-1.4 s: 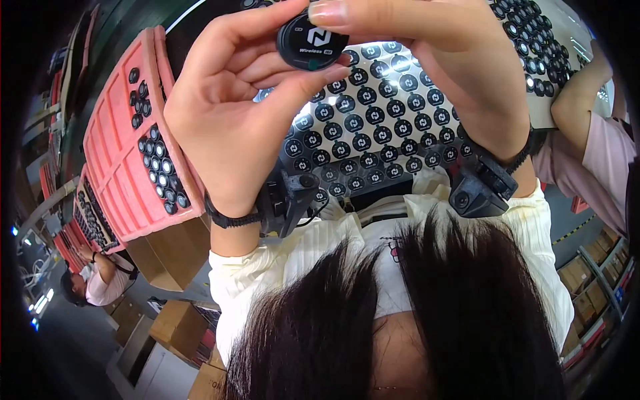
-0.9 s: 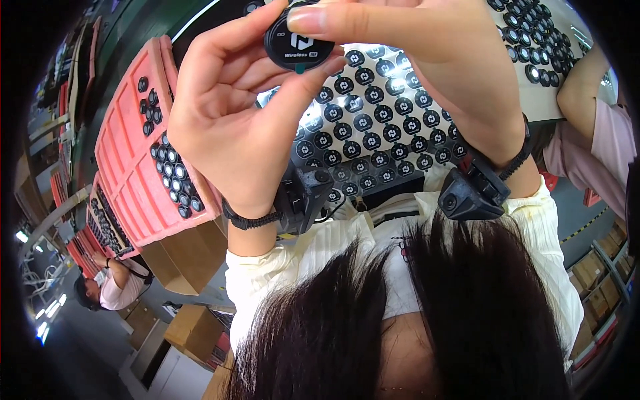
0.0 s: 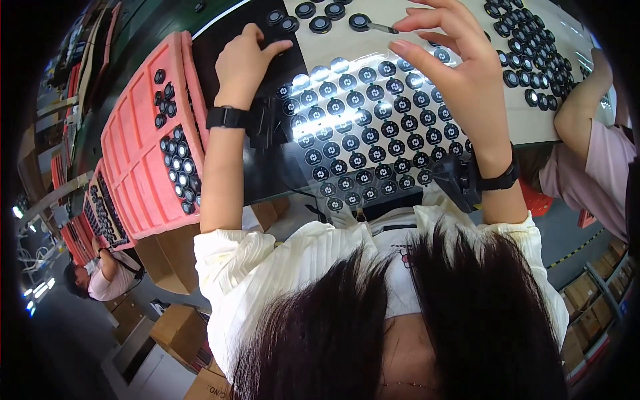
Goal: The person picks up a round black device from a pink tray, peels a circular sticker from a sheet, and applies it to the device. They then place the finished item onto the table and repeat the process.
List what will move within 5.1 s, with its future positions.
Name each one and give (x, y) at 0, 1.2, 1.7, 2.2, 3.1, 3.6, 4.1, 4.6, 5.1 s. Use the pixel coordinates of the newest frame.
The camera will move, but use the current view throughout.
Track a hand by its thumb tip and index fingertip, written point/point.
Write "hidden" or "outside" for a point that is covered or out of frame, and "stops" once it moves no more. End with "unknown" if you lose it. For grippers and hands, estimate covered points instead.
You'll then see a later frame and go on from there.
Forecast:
round black device: (279, 47) (313, 43) (303, 46) (188, 45) hidden hidden hidden hidden hidden
round black logo sticker: (382, 28) (316, 42) (302, 45) hidden hidden hidden hidden hidden hidden
round black logo sticker: hidden hidden hidden hidden hidden hidden (332, 65) (334, 65) (276, 24)
left hand: (280, 44)/(258, 45) (333, 56)/(279, 8) (315, 62)/(276, 8) (190, 51)/(195, 31) (136, 69)/(140, 65) (170, 57)/(158, 44) (280, 49)/(266, 47) (303, 68)/(278, 64) (304, 68)/(278, 64)
right hand: (397, 48)/(405, 26) (325, 10)/(330, 43) (304, 18)/(317, 25) (385, 33)/outside (408, 61)/(416, 13) (409, 60)/(411, 20) (337, 56)/(338, 52) (330, 59)/(331, 55) (314, 67)/(282, 31)

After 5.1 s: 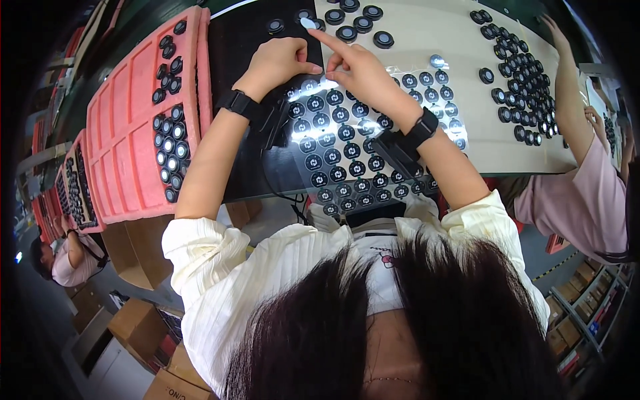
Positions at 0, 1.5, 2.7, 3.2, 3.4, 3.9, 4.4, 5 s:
round black device: (317, 26) (381, 74) hidden hidden hidden (305, 100) (306, 97) hidden
round black device: (275, 26) (275, 26) (275, 26) (294, 17) (320, 44) (343, 58) (348, 58) (300, 91)
round black logo sticker: (308, 23) hidden (436, 58) (409, 56) (387, 56) (370, 65) (374, 64) hidden
left hand: (318, 72)/(294, 63) (376, 88)/(360, 37) (272, 16)/(265, 21) (308, 25)/(300, 3) (330, 63)/(313, 26) (351, 73)/(327, 24) (362, 75)/(342, 25) (293, 114)/(305, 73)
right hand: (330, 74)/(312, 31) (423, 55)/outside (452, 99)/(474, 84) (410, 48)/(412, 52) (389, 36)/(382, 47) (392, 40)/(382, 65) (389, 34)/(384, 55) (385, 65)/(429, 7)

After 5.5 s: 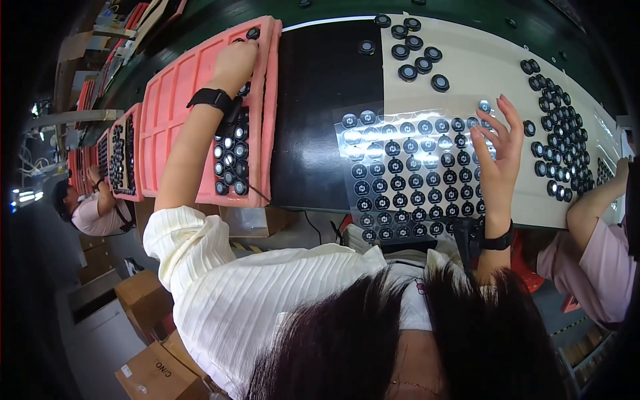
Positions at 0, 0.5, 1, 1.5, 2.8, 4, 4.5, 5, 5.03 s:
round black device: (367, 47) (367, 47) (367, 47) (367, 47) (367, 47) (367, 47) (387, 63) (425, 100) (428, 104)
round black logo sticker: hidden hidden hidden hidden (363, 115) (359, 114) (438, 91) (472, 128) (470, 131)
round black logo sticker: hidden hidden hidden (351, 80) (378, 64) (377, 66) (474, 51) hidden hidden
left hand: (247, 56)/(253, 46) (245, 50)/(241, 46) (336, 109)/(321, 98) (340, 110)/(323, 100) (237, 59)/(238, 47) (270, 72)/(249, 54) (368, 50)/(363, 34) (427, 113)/(418, 71) (426, 121)/(417, 76)
right hand: (477, 131)/(499, 101) (440, 130)/(442, 107) (365, 110)/(366, 108) (359, 111)/(348, 89) (374, 111)/(380, 71) (373, 113)/(378, 73) (453, 108)/(468, 66) (503, 150)/(513, 39) (501, 147)/(505, 33)

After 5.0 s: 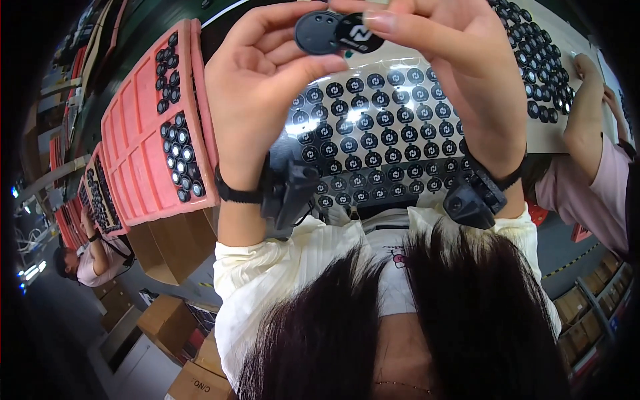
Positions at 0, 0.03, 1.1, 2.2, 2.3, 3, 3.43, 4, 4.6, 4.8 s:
round black device: (318, 33) (322, 36) (319, 45) hidden hidden (307, 89) (315, 88) hidden hidden hidden
round black device: hidden hidden hidden (335, 18) (343, 18) (380, 52) (387, 49) hidden hidden hidden
round black logo sticker: (360, 33) (358, 37) (321, 47) hidden hidden hidden hidden hidden hidden hidden
round black logo sticker: hidden hidden hidden (434, 58) (433, 50) (382, 51) (379, 48) hidden hidden hidden
round black logo sticker: hidden hidden hidden hidden hidden hidden hidden (439, 56) (460, 54) (453, 59)
left hand: (330, 47)/(308, 8) (332, 56)/(307, 13) (340, 73)/(297, 29) (341, 29)/(331, 15) (349, 29)/(343, 9) (379, 71)/(349, 16) (385, 71)/(353, 14) (419, 64)/(419, 55) (391, 41)/(410, 29) (366, 23)/(374, 10)
right hand: (416, 43)/outside (406, 38)/outside (358, 61)/outside (449, 63)/(449, 58) (447, 53)/(446, 47) (424, 63)/(412, 68) (404, 55)/(406, 27) (445, 48)/(443, 43) (465, 57)/(468, 53) (460, 58)/(463, 52)

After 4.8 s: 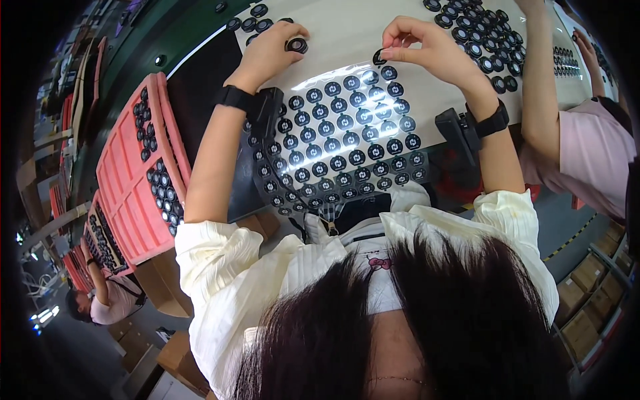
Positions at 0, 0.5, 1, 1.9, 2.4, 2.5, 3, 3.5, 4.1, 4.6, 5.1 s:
round black device: hidden (305, 93) (311, 104) (246, 142) (233, 150) (233, 149) (224, 154) (218, 161) hidden hidden hidden
round black device: (297, 45) (330, 76) (333, 71) (276, 115) (271, 128) (268, 127) (255, 129) (250, 140) (230, 170) hidden hidden
round black logo sticker: (380, 57) (337, 48) (328, 61) (274, 117) (272, 129) (270, 129) (258, 125) (255, 131) hidden hidden hidden
left hand: (300, 46)/(305, 32) (317, 56)/(336, 63) (320, 70)/(334, 67) (290, 129)/(248, 87) (278, 137)/(234, 92) (278, 135)/(233, 93) (276, 130)/(227, 91) (271, 136)/(223, 92) (252, 167)/(219, 137) (143, 134)/(139, 127) (148, 127)/(146, 121)
right hand: (387, 54)/(389, 47) (351, 50)/(360, 44) (336, 56)/(341, 52) (271, 92)/(282, 96) (270, 154)/(289, 147) (268, 155)/(283, 150) (245, 105)/(256, 120) (242, 115)/(260, 127) (223, 134)/(231, 87) (333, 77)/(341, 42) (346, 70)/(350, 45)

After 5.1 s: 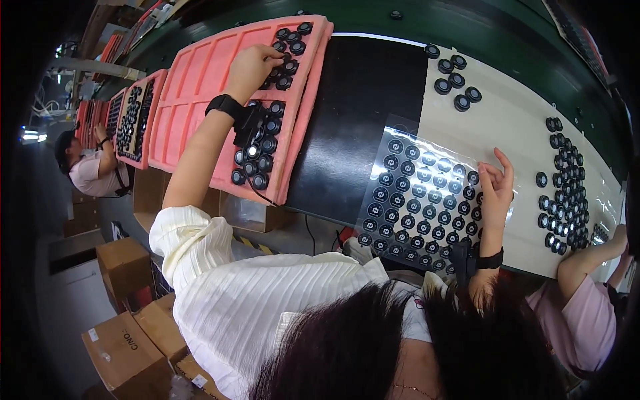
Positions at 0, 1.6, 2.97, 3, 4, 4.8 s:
left hand: (278, 60)/(280, 53) (266, 46)/(275, 44) (279, 35)/(282, 29) (279, 33)/(283, 27) (288, 27)/(293, 25) (288, 36)/(289, 31)
right hand: (483, 168)/(496, 151) (480, 171)/(484, 157) stops

